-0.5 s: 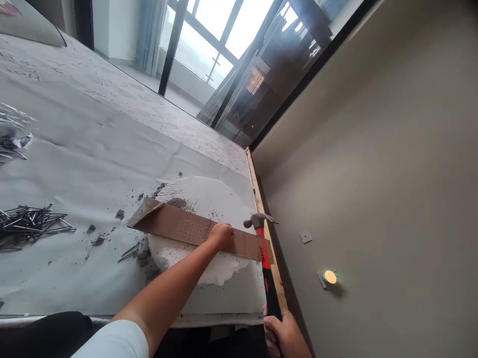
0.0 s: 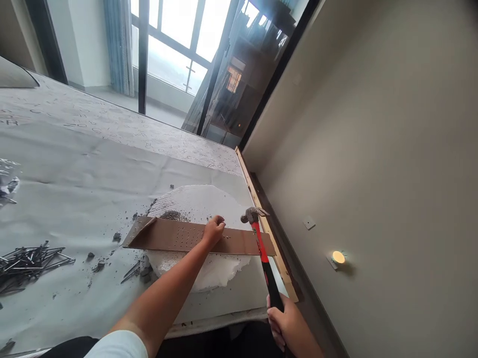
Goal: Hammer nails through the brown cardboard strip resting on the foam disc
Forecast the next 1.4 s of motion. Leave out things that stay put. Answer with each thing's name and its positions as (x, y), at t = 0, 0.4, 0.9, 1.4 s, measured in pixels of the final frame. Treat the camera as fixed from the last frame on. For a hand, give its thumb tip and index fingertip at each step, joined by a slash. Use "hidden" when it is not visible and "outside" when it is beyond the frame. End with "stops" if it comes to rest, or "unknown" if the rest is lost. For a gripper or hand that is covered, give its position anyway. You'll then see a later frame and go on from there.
red and black claw hammer: (266, 265) (250, 284) (254, 289) (256, 288)
left hand: (222, 225)/(225, 223) (174, 260)/(180, 261) (127, 278)/(130, 277) (127, 280)/(129, 281)
right hand: (266, 312)/(266, 309) (249, 328)/(251, 325) (254, 333)/(252, 326) (257, 332)/(255, 326)

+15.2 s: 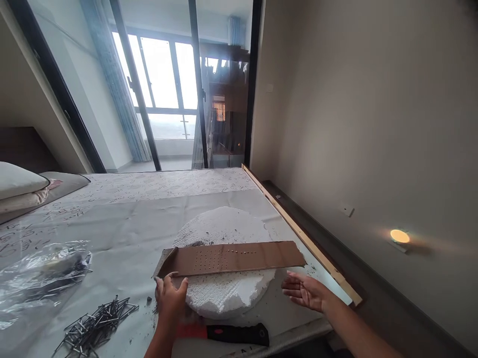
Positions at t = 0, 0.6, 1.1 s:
left hand: (184, 278)/(180, 272) (234, 284)/(234, 266) (233, 285)/(233, 267)
right hand: (285, 272)/(286, 282) (228, 257)/(230, 254) (227, 258)/(229, 254)

